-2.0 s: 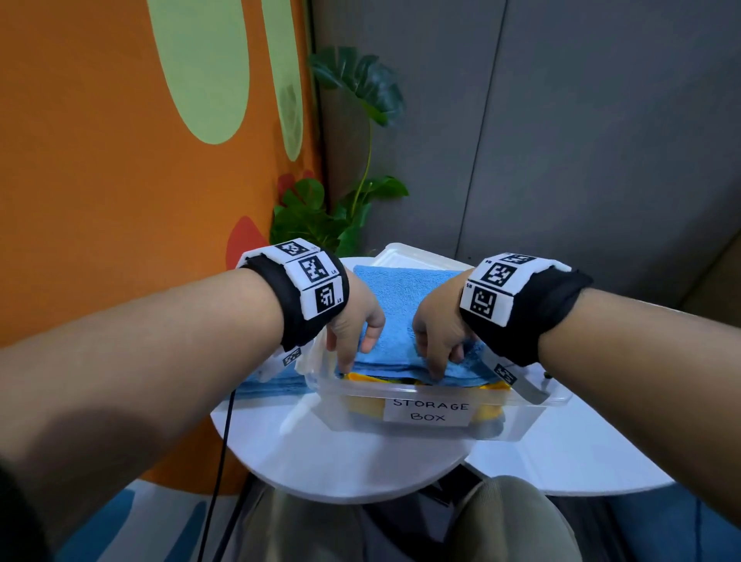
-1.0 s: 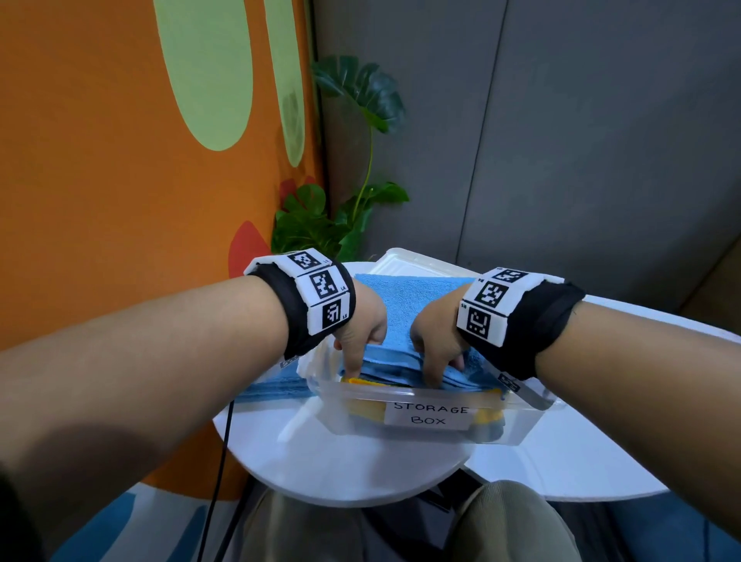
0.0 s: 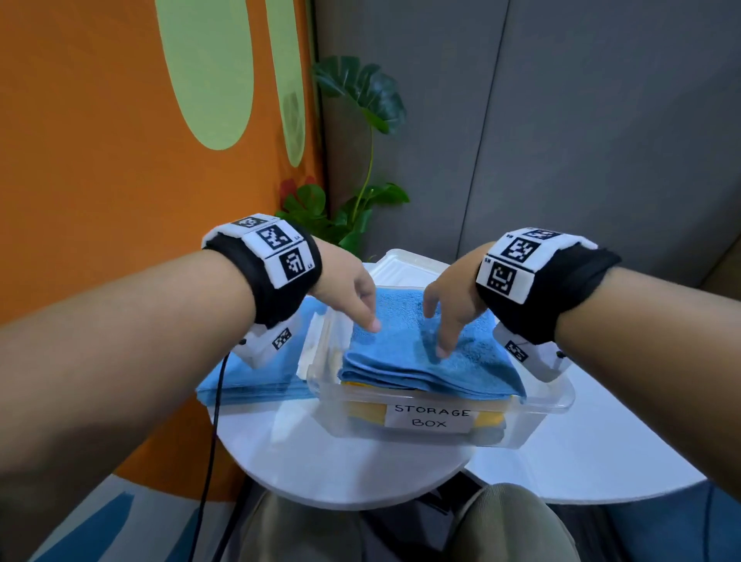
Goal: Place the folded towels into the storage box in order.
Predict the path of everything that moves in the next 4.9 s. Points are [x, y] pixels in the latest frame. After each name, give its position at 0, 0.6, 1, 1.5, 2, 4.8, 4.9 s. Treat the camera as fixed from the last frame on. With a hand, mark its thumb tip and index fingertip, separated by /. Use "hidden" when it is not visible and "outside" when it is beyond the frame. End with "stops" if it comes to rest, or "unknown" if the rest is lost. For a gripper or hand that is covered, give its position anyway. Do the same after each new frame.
blue folded towel: [424, 344] [418, 346] [418, 348] [402, 367] [416, 353] [380, 358] [380, 358]
blue folded towel: [264, 369] [264, 369] [264, 369] [264, 369] [264, 369] [274, 293] [273, 283]
left hand: [383, 333]/[371, 319] [320, 360]/[340, 287] [321, 363]/[339, 290] [320, 364]/[337, 294] [324, 364]/[331, 299] [238, 253]/[238, 249] [250, 232]/[255, 228]
right hand: [440, 359]/[437, 317] [458, 400]/[436, 343] [400, 347]/[401, 314] [363, 386]/[383, 356] [388, 376]/[388, 328] unknown

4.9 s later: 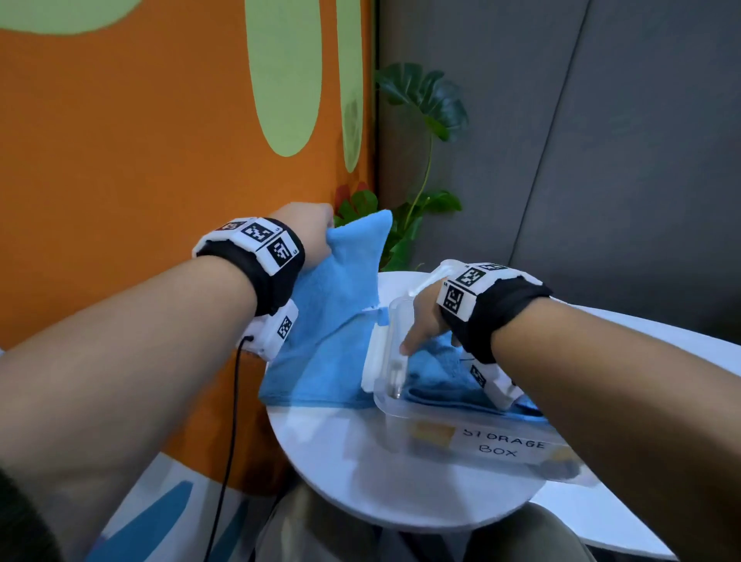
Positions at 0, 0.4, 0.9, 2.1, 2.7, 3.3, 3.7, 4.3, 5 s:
blue folded towel: [338, 290] [383, 245] [459, 239] [499, 350] [496, 353] [487, 368] [491, 360] [475, 379] [476, 373]
left hand: [320, 239]/[324, 235] [372, 185]/[377, 176] [396, 193]/[393, 178] [445, 352]/[444, 327] [442, 373]/[456, 310] [438, 400]/[440, 352] [418, 367]/[438, 301] [389, 374]/[390, 309] [389, 380]/[387, 319]
right hand: [404, 350]/[427, 336] [441, 241]/[462, 235] [539, 193]/[540, 196] [570, 350]/[573, 347] [548, 386]/[537, 327] [540, 414]/[528, 364] [546, 402]/[536, 368] [435, 402]/[456, 369] [432, 390]/[446, 366]

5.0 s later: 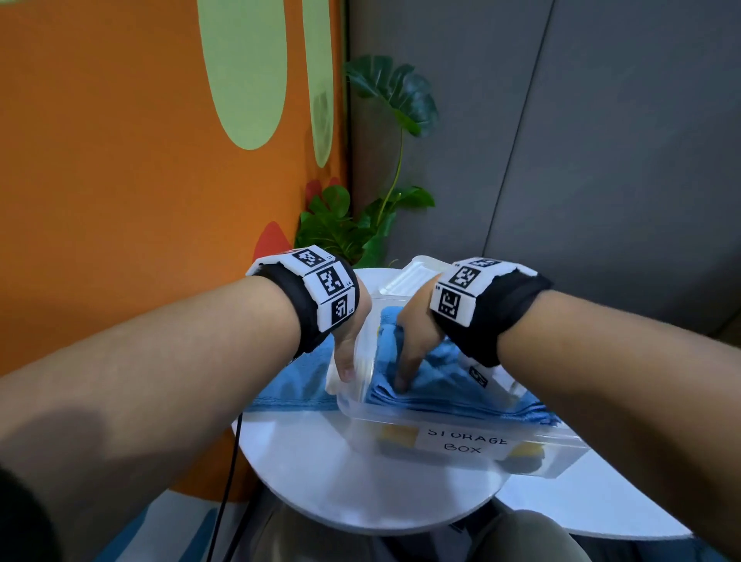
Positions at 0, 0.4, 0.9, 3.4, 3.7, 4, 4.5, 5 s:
blue folded towel: [442, 371] [450, 373] [404, 339] [403, 378] stops
blue folded towel: [295, 382] [295, 382] [295, 382] [295, 382] [269, 355] [272, 352] [295, 295] [370, 237]
left hand: [353, 382]/[354, 319] [349, 380]/[353, 320] [347, 386]/[351, 314] [265, 358]/[248, 329] [254, 376]/[230, 367] [250, 350]/[237, 359] [293, 235]/[297, 229] [298, 175]/[328, 166]
right hand: [396, 390]/[412, 365] [396, 390]/[411, 393] [377, 430]/[412, 408] unknown

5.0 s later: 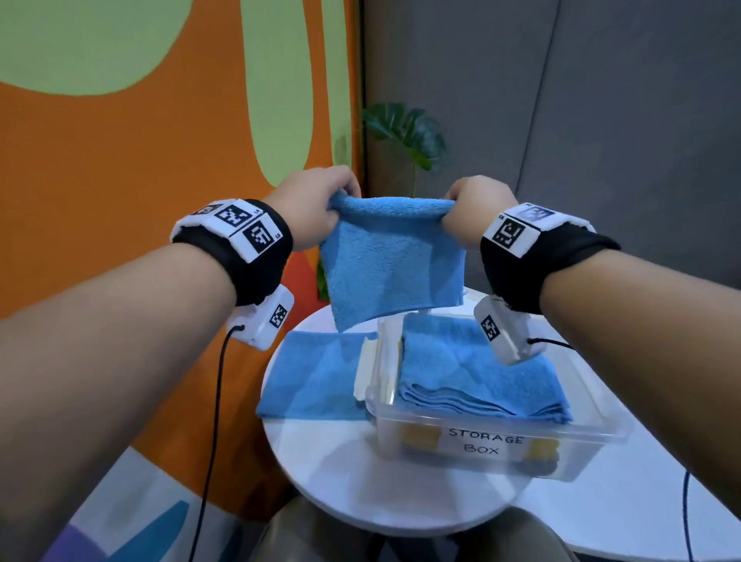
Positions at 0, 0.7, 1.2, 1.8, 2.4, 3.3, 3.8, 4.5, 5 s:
blue folded towel: [394, 257] [476, 346] [475, 352] [480, 353] [485, 356] [465, 370] [468, 360] [443, 384] [439, 383]
blue folded towel: [315, 375] [315, 375] [315, 375] [315, 375] [315, 375] [315, 375] [315, 375] [315, 375] [316, 350]
left hand: [331, 209]/[356, 201] [420, 309]/[420, 274] [414, 346]/[418, 313] [418, 337]/[429, 321] [432, 369]/[433, 337] [420, 402]/[426, 359] [371, 382]/[392, 303] [350, 363]/[348, 309] unknown
right hand: [457, 216]/[449, 218] [533, 310]/[540, 312] [539, 356]/[548, 358] [535, 368]/[551, 371] [539, 368]/[545, 333] [504, 405]/[495, 358] [468, 361]/[467, 321] [410, 400]/[408, 344] unknown

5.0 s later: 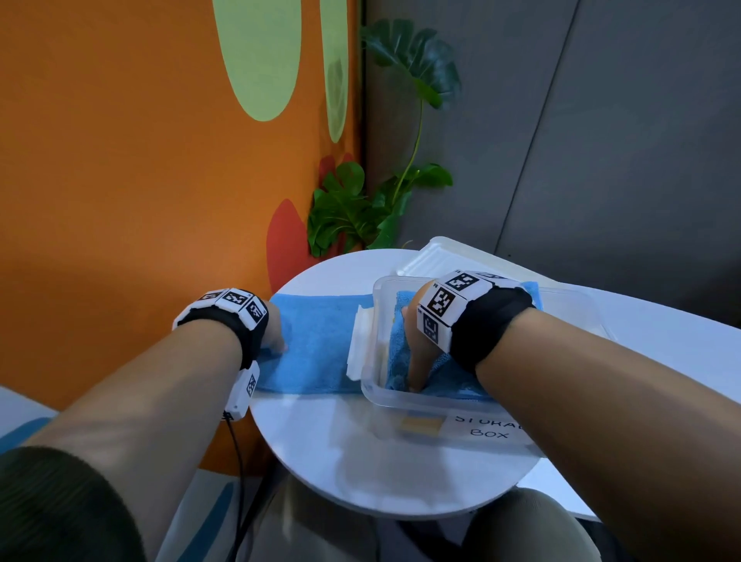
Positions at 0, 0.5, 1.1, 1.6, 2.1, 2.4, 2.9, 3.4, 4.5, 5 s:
blue folded towel: [444, 362] [439, 361] [484, 344] [484, 344] hidden hidden hidden hidden hidden hidden
blue folded towel: [310, 334] [302, 294] [465, 204] [584, 210] [538, 362] [546, 365] [552, 374] [540, 376] [535, 356] [516, 358]

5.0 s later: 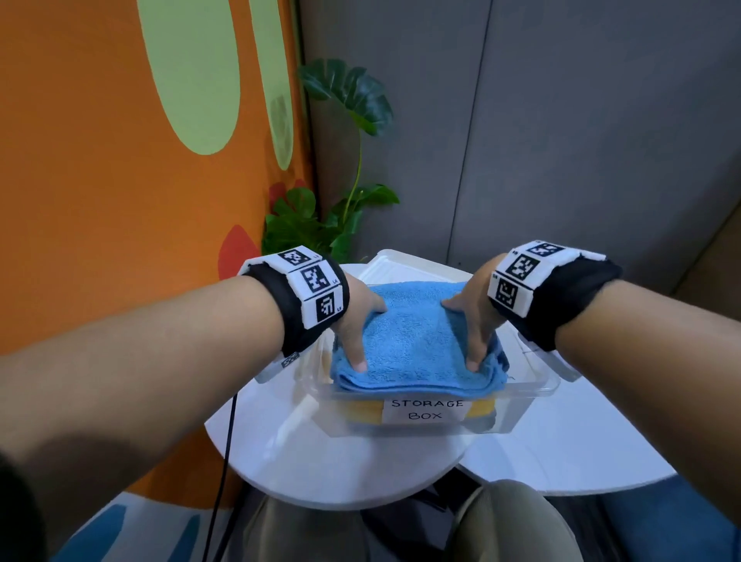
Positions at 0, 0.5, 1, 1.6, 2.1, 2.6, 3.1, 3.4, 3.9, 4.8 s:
blue folded towel: [417, 336] [405, 333] [385, 326] [350, 319] [313, 322] [318, 316] [319, 316] [320, 315] [320, 310] [301, 312]
clear plastic storage box: [425, 386] [417, 381] [400, 374] [367, 366] [325, 362] [321, 355] stops
white box lid with handle: [411, 269] [411, 269] [411, 269] [411, 269] [411, 269] [411, 269] [411, 269] [426, 253] [417, 230] [289, 150]
left hand: [366, 372]/[383, 312] [366, 373]/[369, 319] [333, 358]/[352, 310] [331, 335]/[350, 294] [294, 353]/[329, 300] [290, 350]/[327, 301] [292, 347]/[329, 303] [295, 346]/[327, 301] [292, 345]/[323, 301] [175, 145]/[185, 140]
right hand: [471, 370]/[451, 310] [444, 359]/[432, 297] [431, 352]/[420, 306] [393, 341]/[385, 294] [345, 332]/[350, 313] [409, 254]/[426, 265] [440, 329]/[453, 325] [456, 341]/[459, 337] [463, 260]/[462, 251] [417, 81]/[429, 104]

